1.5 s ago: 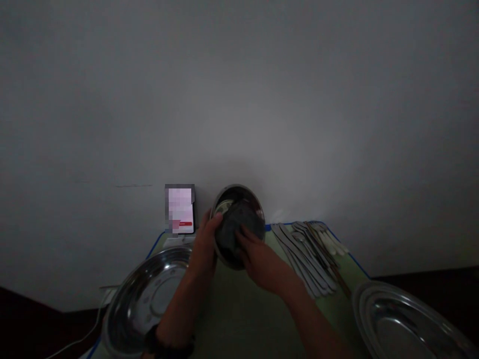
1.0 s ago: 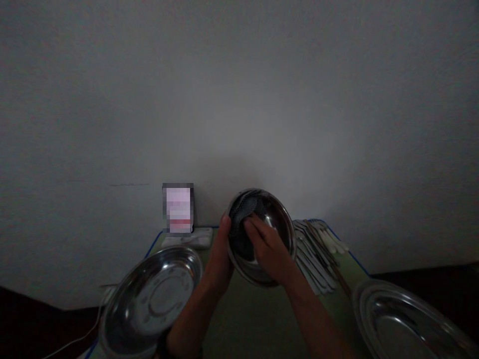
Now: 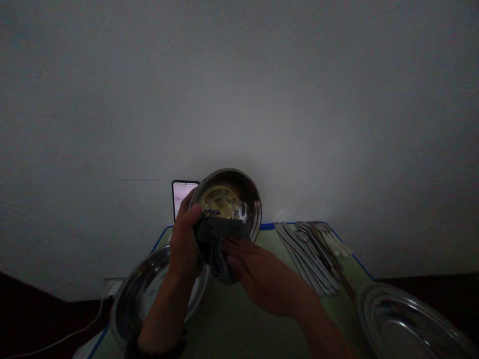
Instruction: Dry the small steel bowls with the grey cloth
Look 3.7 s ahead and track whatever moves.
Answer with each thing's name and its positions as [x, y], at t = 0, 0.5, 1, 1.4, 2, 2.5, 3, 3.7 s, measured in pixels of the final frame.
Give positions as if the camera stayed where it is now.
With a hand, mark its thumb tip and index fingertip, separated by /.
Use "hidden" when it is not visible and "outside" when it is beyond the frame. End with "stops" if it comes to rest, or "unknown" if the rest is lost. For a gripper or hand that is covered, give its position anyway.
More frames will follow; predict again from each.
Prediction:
steel bowl: [226, 221] [266, 239] [231, 212] [251, 239] [265, 277] [246, 243] [235, 241] [249, 225]
grey cloth: [219, 242] [250, 230] [223, 236] [290, 239] [266, 237] [280, 205] [248, 209] [290, 220]
left hand: [199, 202]/[204, 189] [235, 209]/[252, 209] [194, 196]/[215, 195] [213, 201]/[212, 192] [250, 233]/[238, 255] [207, 202]/[211, 220] [218, 207]/[217, 228] [204, 204]/[212, 225]
right hand: [226, 261]/[211, 245] [244, 239]/[242, 210] [234, 261]/[221, 254] [279, 252]/[275, 254] [281, 228]/[268, 264] [281, 214]/[268, 220] [251, 245]/[245, 212] [292, 201]/[278, 201]

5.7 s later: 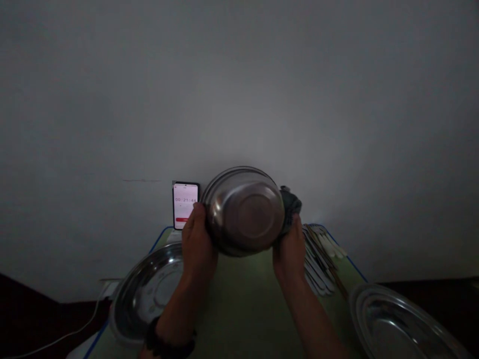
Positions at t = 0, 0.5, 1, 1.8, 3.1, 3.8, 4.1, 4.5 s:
steel bowl: [243, 211] [247, 256] [230, 219] [265, 251] [254, 218] [240, 248] [243, 220] [259, 260]
grey cloth: hidden [257, 219] [262, 212] [285, 213] [304, 218] [277, 209] [288, 217] [294, 212]
left hand: [199, 199]/[213, 210] [246, 222]/[248, 239] [191, 206]/[210, 202] [260, 238]/[256, 260] [215, 219]/[207, 216] [211, 207]/[212, 225] [204, 213]/[219, 212] [230, 223]/[232, 234]

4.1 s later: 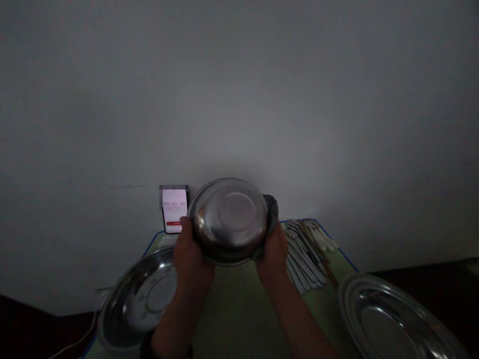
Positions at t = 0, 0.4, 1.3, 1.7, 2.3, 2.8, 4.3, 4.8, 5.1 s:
steel bowl: [228, 220] [242, 260] [225, 218] [226, 222] [219, 237] [218, 216] [270, 244] [287, 253] [297, 259]
grey cloth: [271, 214] [272, 209] [273, 215] [275, 212] [274, 213] [268, 233] [242, 274] stops
stack of nested steel bowls: [395, 320] [395, 320] [395, 320] [395, 320] [395, 320] [395, 320] [395, 320] [393, 336] [408, 342]
left hand: [188, 216]/[203, 214] [211, 225]/[215, 235] [195, 218]/[192, 215] unknown
right hand: [272, 212]/[260, 209] [274, 207]/[264, 208] [269, 208]/[260, 207] [273, 212]/[262, 210] [265, 211]/[259, 215] [261, 222]/[252, 217] [335, 277]/[328, 256] [389, 299]/[392, 284] [404, 296]/[409, 288]

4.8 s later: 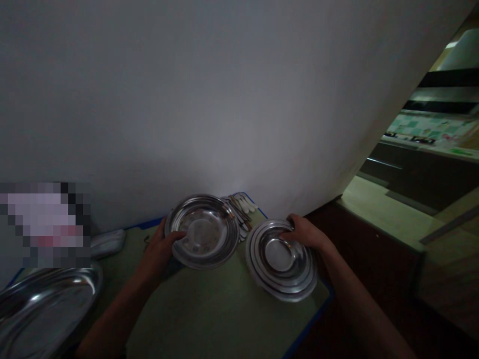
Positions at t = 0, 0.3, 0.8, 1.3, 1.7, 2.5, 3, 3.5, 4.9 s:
steel bowl: [191, 228] [202, 230] [217, 242] [221, 247] [240, 251] [284, 263] [275, 263] stops
grey cloth: [174, 267] [174, 267] [174, 267] [174, 267] [174, 267] [174, 267] [174, 267] [177, 257] [213, 222]
stack of nested steel bowls: [281, 258] [282, 257] [230, 228] [222, 242] [241, 245] [283, 255] [277, 260] stops
steel bowl: [41, 311] [41, 311] [41, 311] [41, 311] [41, 311] [41, 311] [41, 311] outside [162, 273]
right hand: [282, 236]/[285, 226] [284, 230]/[288, 224] [248, 206]/[254, 206] [237, 219]/[237, 210] [250, 222]/[249, 214] [284, 232]/[284, 221] [167, 264]/[167, 245] [158, 273]/[162, 254] [218, 225]/[216, 221]

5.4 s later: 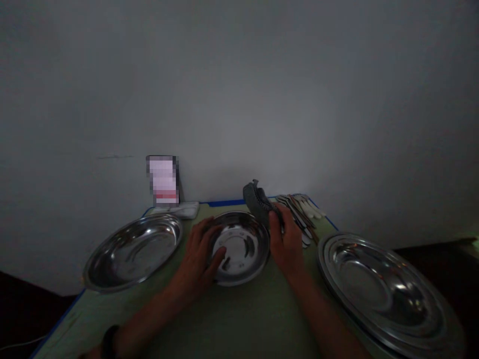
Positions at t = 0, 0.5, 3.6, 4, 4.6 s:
grey cloth: [259, 203] [238, 245] [243, 231] [231, 251] [250, 228]
steel bowl: [237, 248] [240, 249] hidden [237, 234] [234, 229]
left hand: [224, 247]/[225, 227] [218, 249]/[216, 232] unknown
right hand: [276, 213]/[270, 205] [239, 245]/[237, 247] [229, 241]/[225, 219] [228, 267]/[211, 263] [245, 225]/[263, 203]

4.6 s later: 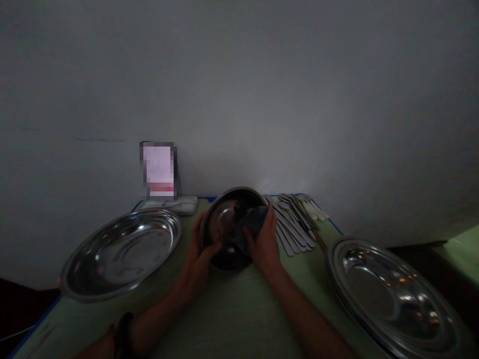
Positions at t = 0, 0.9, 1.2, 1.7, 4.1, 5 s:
grey cloth: [251, 227] [269, 222] [256, 227] [270, 217] [265, 220] [254, 212]
steel bowl: [235, 228] [240, 226] [232, 218] [242, 216] [238, 216] [229, 208]
right hand: [249, 225]/[269, 203] [264, 211]/[264, 214] [257, 214]/[256, 216] [266, 208]/[268, 210] [260, 214]/[258, 216] [251, 206]/[249, 220]

